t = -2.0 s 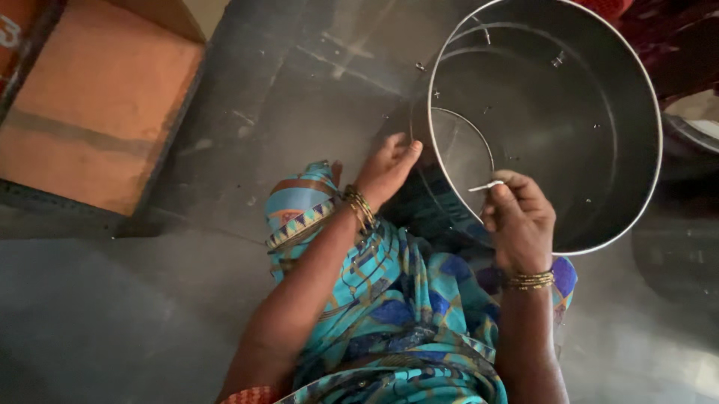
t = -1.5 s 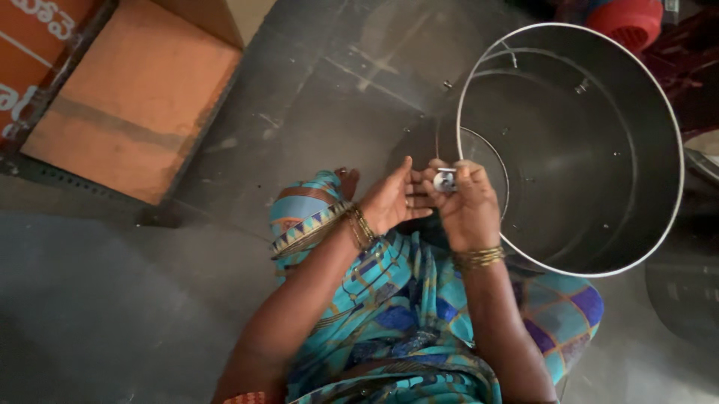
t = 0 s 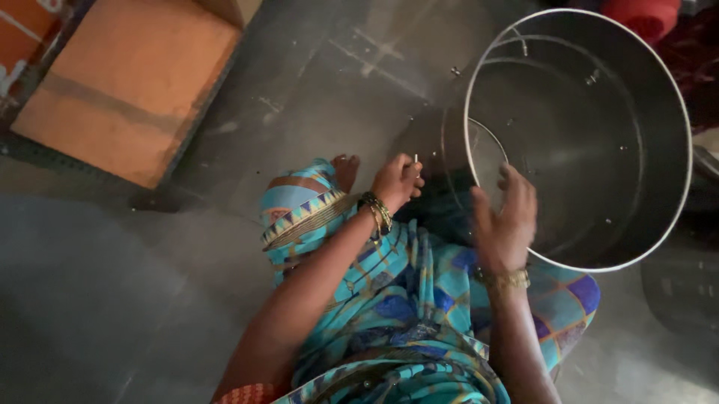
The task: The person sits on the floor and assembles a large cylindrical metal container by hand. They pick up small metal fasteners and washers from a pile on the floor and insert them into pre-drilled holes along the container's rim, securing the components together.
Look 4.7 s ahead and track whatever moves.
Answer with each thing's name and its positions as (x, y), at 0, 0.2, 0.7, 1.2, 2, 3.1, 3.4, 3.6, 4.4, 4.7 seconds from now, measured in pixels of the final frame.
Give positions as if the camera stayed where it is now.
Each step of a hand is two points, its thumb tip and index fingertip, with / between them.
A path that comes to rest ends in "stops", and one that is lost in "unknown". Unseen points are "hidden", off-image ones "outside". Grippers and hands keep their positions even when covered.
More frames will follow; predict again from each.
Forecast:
small steel eye bolt: (416, 159) (421, 165) (433, 180) (453, 212) (457, 217) (457, 224) (459, 223) (460, 219) (463, 237) (464, 244)
flat metal washer: hidden hidden hidden hidden hidden (444, 236) (449, 237) (454, 238) (476, 240) (471, 240)
left hand: (419, 167)/(416, 172) (416, 168)/(418, 169) (426, 180)/(424, 184) (445, 217)/(444, 215) (452, 224)/(449, 226) (453, 211)/(462, 228) (459, 220)/(465, 227) (460, 223)/(465, 229) (458, 240)/(455, 242) (461, 246)/(454, 250)
right hand: (477, 191)/(498, 171) (455, 172)/(474, 181) (483, 206)/(499, 220) (521, 231)/(537, 244) (529, 230)/(547, 251) (579, 231)/(565, 227) (482, 248)/(482, 247) (449, 246)/(460, 238) (482, 249)/(482, 241) (477, 248)/(478, 239)

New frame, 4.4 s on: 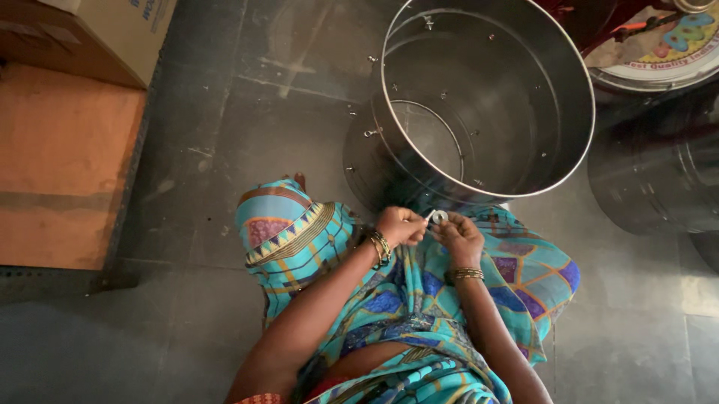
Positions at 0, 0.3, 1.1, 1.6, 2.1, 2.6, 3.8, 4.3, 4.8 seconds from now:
small steel eye bolt: (428, 218) (430, 223) (423, 210) (424, 204) (421, 197) (423, 200) hidden hidden hidden
left hand: (424, 221)/(422, 224) (428, 226)/(423, 232) (423, 216)/(418, 223) (425, 207)/(420, 217) (417, 200)/(420, 208) (423, 195)/(421, 212) (412, 199)/(418, 210) stops
right hand: (446, 223)/(444, 216) (442, 223)/(440, 215) (429, 220)/(429, 211) (432, 222)/(432, 211) (433, 224)/(432, 218) (418, 223)/(421, 211) (441, 155)/(430, 147) (432, 192)/(428, 191) (426, 195)/(426, 190)

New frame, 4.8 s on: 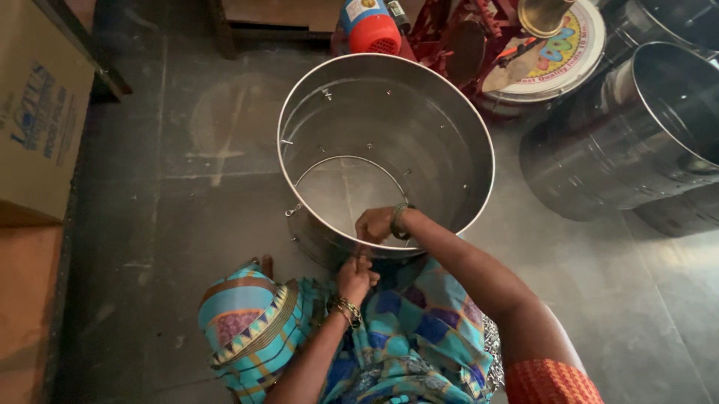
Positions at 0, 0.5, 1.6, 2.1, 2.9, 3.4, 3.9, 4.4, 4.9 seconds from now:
right hand: (366, 250)/(366, 244) (365, 253)/(359, 251) (363, 254)/(359, 250) (363, 258)/(358, 254) (364, 255)/(364, 250) (368, 251)/(371, 250) (356, 251)/(363, 250) (347, 221)/(359, 237) (347, 221)/(358, 234)

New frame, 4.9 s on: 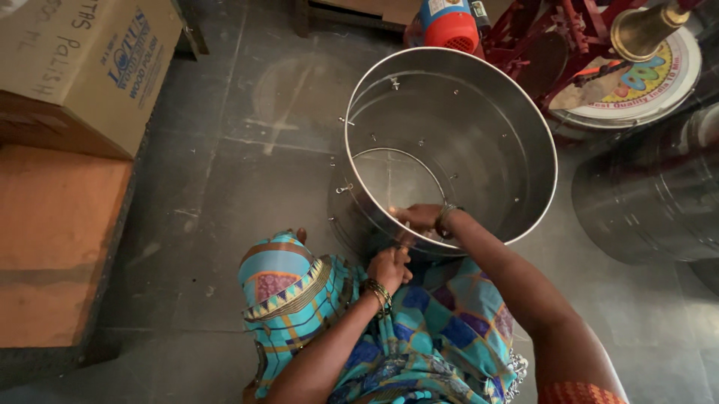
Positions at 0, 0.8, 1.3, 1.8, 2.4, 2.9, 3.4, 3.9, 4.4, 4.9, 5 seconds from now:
right hand: (388, 209)/(395, 225) (388, 208)/(397, 236) (389, 206)/(391, 225) (388, 207)/(391, 222) (403, 250)/(397, 243) (404, 250)/(398, 243) (407, 250)/(399, 244) (408, 248)/(398, 244) (407, 249)/(394, 245) (406, 247)/(396, 241) (405, 238)/(396, 233)

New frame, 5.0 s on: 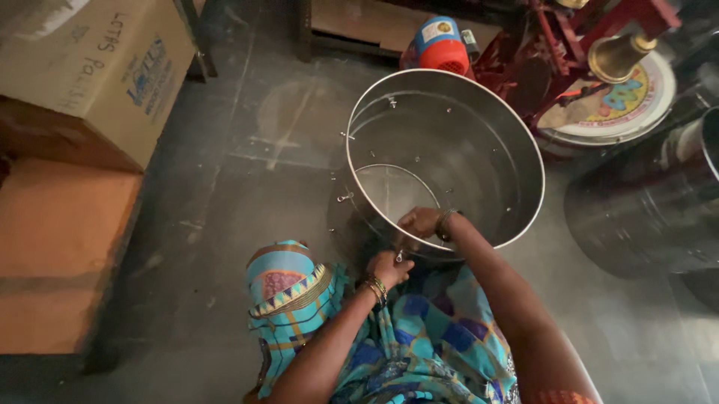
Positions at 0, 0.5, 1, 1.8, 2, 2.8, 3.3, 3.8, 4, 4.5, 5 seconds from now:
large steel cylinder drum: (439, 165) (447, 156) (447, 156) (426, 161) (418, 163) (422, 160) (425, 165) (432, 159) (437, 168) (426, 168) (435, 181)
left hand: (412, 264)/(403, 271) (398, 235)/(383, 232) (401, 240)/(373, 214) (387, 222)/(359, 205) (357, 207)/(337, 191) (368, 223)/(344, 211) (365, 215)/(343, 197) (357, 217)/(347, 219) (362, 227)/(363, 229) (346, 221)/(347, 222) (365, 178)/(360, 176)
right hand: (407, 242)/(398, 238) (491, 188)/(492, 182) (501, 249)/(513, 223) (429, 250)/(457, 247) (386, 239)/(410, 242) (471, 255)/(489, 234) (419, 260)/(445, 259) (434, 251)/(436, 242) (502, 269)/(502, 264) (538, 362)/(535, 363) (463, 395)/(461, 396)

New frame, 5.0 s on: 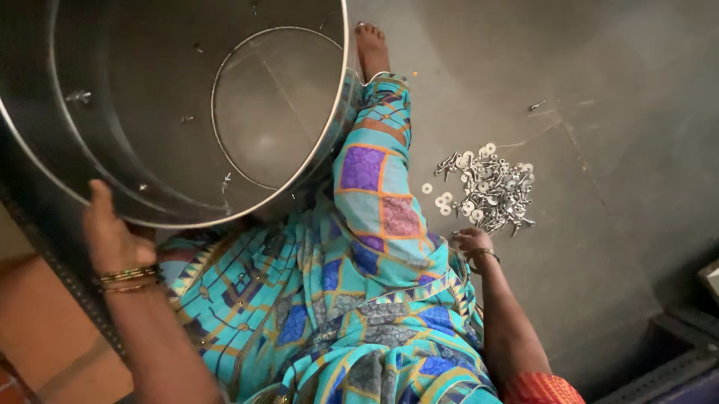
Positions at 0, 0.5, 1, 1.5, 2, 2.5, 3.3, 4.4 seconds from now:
large steel cylinder drum: (185, 95) (196, 83) (200, 82) (199, 80) (198, 82) (204, 81) (201, 87) (205, 82)
handful of metal fasteners and washers: (447, 202) (447, 202) (444, 201) (441, 199) (438, 198) (443, 190) (452, 176) (435, 191)
left hand: (89, 183)/(111, 166) (95, 190)/(107, 181) (84, 195)/(104, 178) (87, 193)/(107, 179) (83, 195)/(103, 179) (85, 197)/(104, 180) (86, 205)/(102, 191) (94, 197)/(120, 185)
right hand: (453, 229)/(454, 228) (441, 202)/(450, 196) (432, 204)/(446, 198) (431, 201)/(442, 197) (433, 194)/(434, 197) (442, 178)/(450, 171) (445, 176)/(452, 176) (437, 177)/(437, 183)

